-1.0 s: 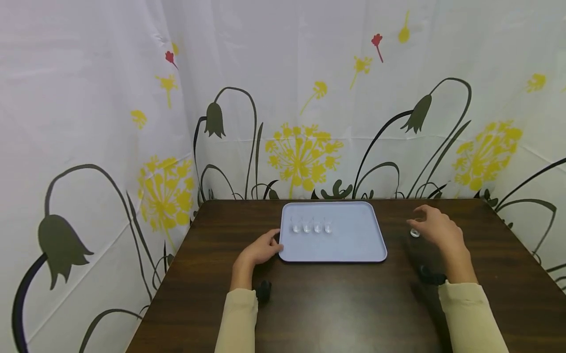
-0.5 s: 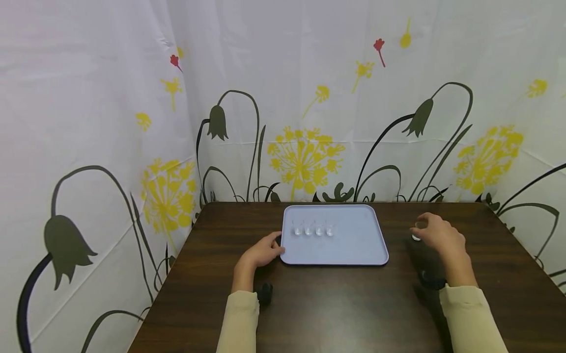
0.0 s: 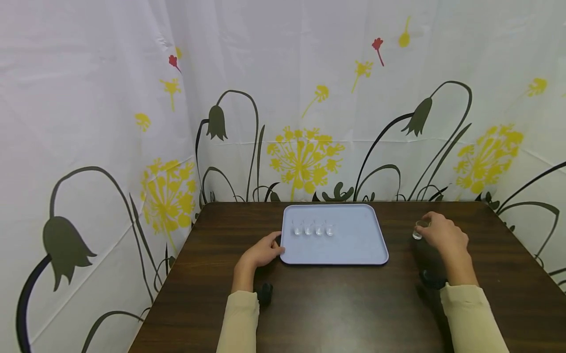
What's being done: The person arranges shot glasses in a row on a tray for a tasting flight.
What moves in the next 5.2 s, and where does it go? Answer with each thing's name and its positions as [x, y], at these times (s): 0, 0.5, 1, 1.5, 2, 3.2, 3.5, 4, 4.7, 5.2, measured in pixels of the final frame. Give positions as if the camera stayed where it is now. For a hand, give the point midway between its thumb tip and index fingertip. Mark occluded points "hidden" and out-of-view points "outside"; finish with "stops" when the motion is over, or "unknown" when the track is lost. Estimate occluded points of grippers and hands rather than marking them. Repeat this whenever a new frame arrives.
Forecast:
clear shot glass: [419, 230] [415, 230] [409, 227] [409, 227] [404, 223] [359, 226] [350, 226] [345, 228] stops
right hand: [408, 223] [401, 224] [396, 226] [397, 225] [390, 221] [343, 221] [336, 223] [332, 224] [329, 224] [336, 223]

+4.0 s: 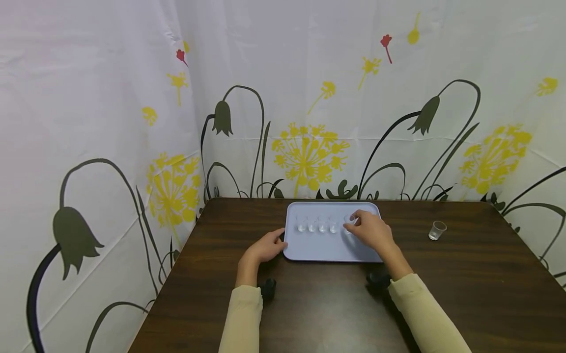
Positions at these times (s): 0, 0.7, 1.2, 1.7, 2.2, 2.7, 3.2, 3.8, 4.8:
right hand: [336, 222] [332, 221] [340, 221] [373, 217] [413, 211] [429, 219] [425, 225] [420, 224] [411, 226]

